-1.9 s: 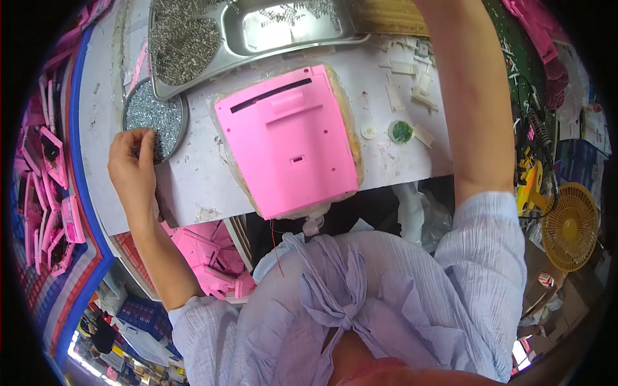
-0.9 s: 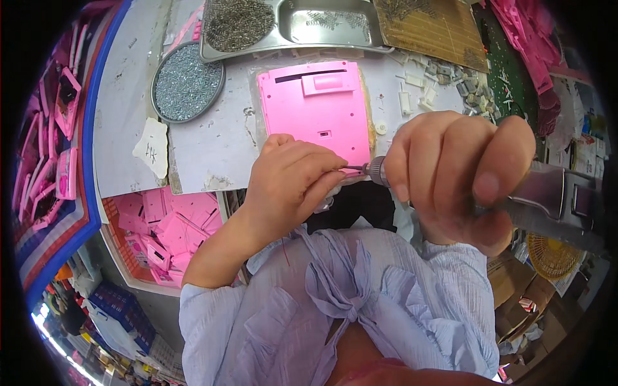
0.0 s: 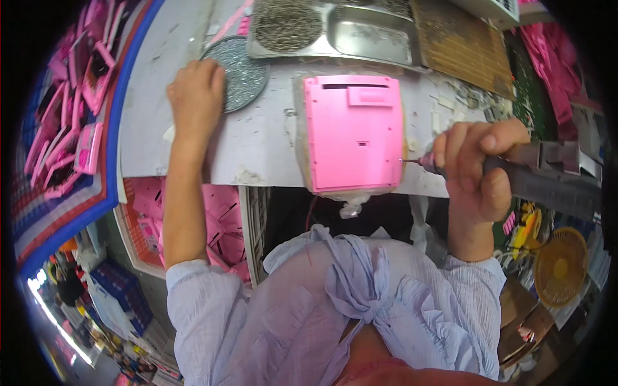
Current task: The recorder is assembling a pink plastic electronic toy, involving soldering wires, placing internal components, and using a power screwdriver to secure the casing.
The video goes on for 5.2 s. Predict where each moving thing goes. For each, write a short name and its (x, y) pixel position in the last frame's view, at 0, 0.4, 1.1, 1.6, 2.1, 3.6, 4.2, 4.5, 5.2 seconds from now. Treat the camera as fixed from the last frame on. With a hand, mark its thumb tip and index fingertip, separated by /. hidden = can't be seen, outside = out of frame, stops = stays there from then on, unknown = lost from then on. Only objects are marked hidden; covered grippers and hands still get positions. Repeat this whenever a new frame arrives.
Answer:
gray power screwdriver: (529, 179) (538, 191) (534, 181) (523, 201) (481, 268) (477, 37) (456, 118) (414, 3) (397, 34)
left hand: (219, 69)/(214, 72) (222, 58)/(218, 71) (309, 118)/(308, 110) (356, 144)/(361, 137) (361, 143)/(366, 134) (369, 152)/(362, 143) (335, 159)/(331, 146) (236, 79)/(229, 74) (253, 92)/(245, 94)
right hand: (499, 190)/(485, 134) (496, 187)/(489, 141) (494, 182)/(490, 135) (470, 207)/(465, 163) (408, 241)/(428, 222) (407, 47)/(410, 37) (442, 188)/(405, 128) (353, 21)/(336, 13) (302, 65)/(320, 62)

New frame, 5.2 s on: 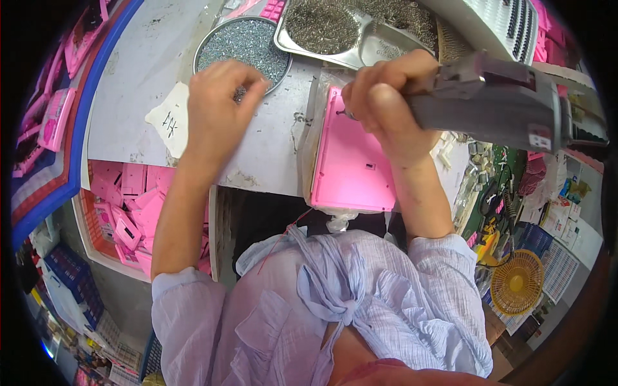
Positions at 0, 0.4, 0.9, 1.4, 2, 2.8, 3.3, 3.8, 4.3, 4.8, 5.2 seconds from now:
closed pink toy casing: (357, 154) (357, 154) (357, 154) (357, 154) (357, 154) (357, 154) (357, 154) (366, 155) (144, 209) hidden hidden
gray power screwdriver: (473, 102) (520, 165) (497, 193) (475, 174) (484, 210) (485, 230) (514, 183) (507, 222) (534, 188) (537, 182) (542, 154)
open pink toy casing with circuit board: hidden hidden hidden hidden hidden hidden hidden hidden hidden (81, 31) (94, 21)
left hand: (267, 84)/(257, 84) (318, 158)/(314, 153) (319, 174)/(313, 169) (293, 161)/(279, 160) (317, 188)/(315, 181) (326, 185)/(350, 164) (358, 176)/(377, 162) (374, 146)/(384, 124) (142, 225)/(142, 228) (107, 58)/(96, 63) (94, 42)/(85, 43)
right hand: (373, 88)/(386, 89) (475, 186)/(452, 127) (415, 238)/(399, 170) (328, 192)/(348, 174) (384, 265)/(376, 207) (400, 246)/(408, 211) (469, 158)/(465, 154) (470, 210)/(469, 200) (534, 209)/(530, 196) (527, 196)/(519, 168) (541, 206)/(555, 168)

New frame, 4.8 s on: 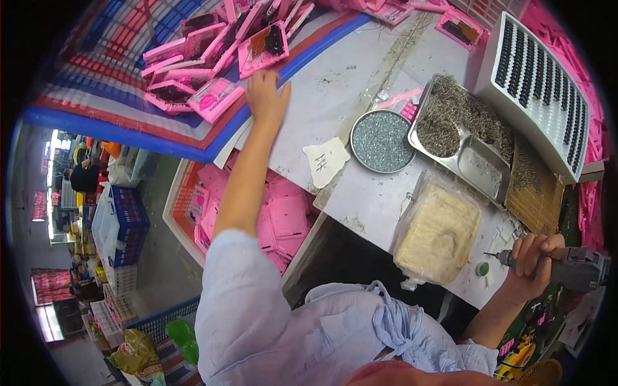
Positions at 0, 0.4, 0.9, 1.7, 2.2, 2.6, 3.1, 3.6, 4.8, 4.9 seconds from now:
gray power screwdriver: (565, 265) (575, 244) (558, 219) (529, 186) hidden hidden hidden hidden hidden hidden
open pink toy casing with circuit board: (264, 48) (279, 50) (440, 234) stops
left hand: (279, 86)/(270, 83) (276, 67)/(268, 63) (423, 295)/(444, 278) (404, 278)/(413, 262) (428, 268)/(434, 262) (429, 278)/(444, 266) (382, 265)/(386, 261) (375, 286)/(379, 281) (384, 261)/(388, 254) (388, 261)/(392, 254)
right hand: (548, 265)/(545, 246) (560, 274)/(579, 249) (465, 227)/(446, 229) (461, 224)/(469, 231) (458, 242)/(463, 243) (432, 297)/(432, 292) (404, 267)/(412, 255) (394, 266)/(403, 258) (593, 141)/(590, 134) (518, 245)/(520, 239)

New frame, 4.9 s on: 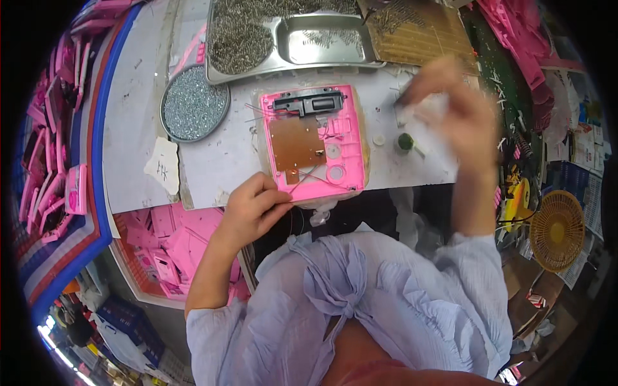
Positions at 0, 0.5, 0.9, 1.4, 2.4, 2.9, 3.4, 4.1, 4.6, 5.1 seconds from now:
small round black speaker: (400, 101) (338, 172) stops
white plastic latch piece: hidden hidden hidden (433, 111) (366, 184) (406, 168) (417, 162) (374, 156) (349, 149) (340, 149)
metal coil spring: hidden hidden hidden hidden (335, 178) (382, 171) (386, 161) (350, 156) hidden hidden
left hand: (289, 206)/(286, 197) (288, 205)/(286, 194) (283, 209)/(285, 198) (315, 41)/(312, 35) (324, 179)/(341, 178) (335, 140)/(334, 128) (342, 135)/(334, 130) (327, 142)/(323, 136) (327, 155)/(334, 147) (320, 165)/(329, 152)
right hand: (423, 97)/(420, 87) (345, 179)/(343, 167) (419, 118)/(425, 110) (428, 117)/(427, 112) (372, 201)/(364, 183) (408, 176)/(392, 158) (419, 171)/(404, 150) (384, 165)/(380, 145) (360, 158)/(354, 144) (350, 160)/(345, 148)

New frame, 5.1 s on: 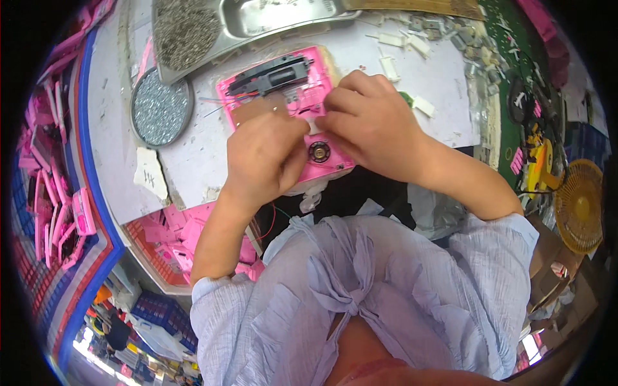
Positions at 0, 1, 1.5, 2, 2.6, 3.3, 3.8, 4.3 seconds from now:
small gray metal solenoid: hidden (446, 41) (397, 135) (447, 155) (432, 138) (434, 130) (412, 103) (412, 98)
small metal pin with spring: hidden hidden hidden hidden hidden hidden (355, 43) (340, 173)
left hand: (300, 145)/(304, 130) (350, 141)/(352, 110) (398, 138)/(372, 155) (359, 32)/(354, 26) outside outside (344, 40)/(346, 30) (326, 172)/(330, 163)
right hand: (335, 134)/(325, 121) (442, 50)/(450, 40) (402, 153)/(407, 121) (455, 171)/(441, 130) (444, 152)/(415, 112) (447, 148)/(414, 105) (418, 116)/(410, 90) (410, 122)/(399, 88)

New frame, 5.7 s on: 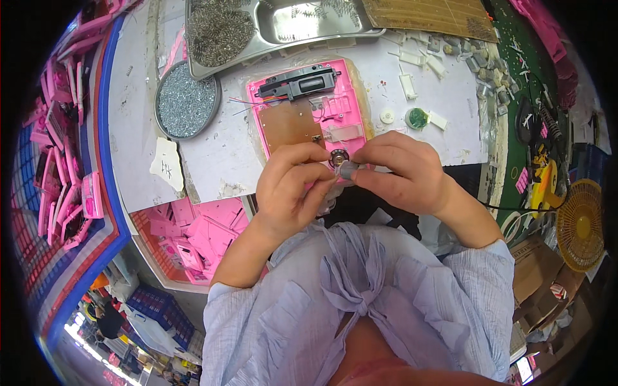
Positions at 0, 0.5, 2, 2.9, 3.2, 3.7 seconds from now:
small gray metal solenoid: (349, 171) (358, 137) hidden (342, 104) stops
left hand: (329, 174)/(325, 169) (282, 114)/(271, 102) (257, 170)/(226, 152) (322, 108)/(325, 106) (318, 110)/(316, 105) (312, 111)/(307, 106)
right hand: (365, 183)/(355, 172) (369, 147)/(364, 132) (308, 106)/(301, 97) (367, 116)/(369, 107) (547, 161)/(547, 154) (568, 212)/(563, 191)

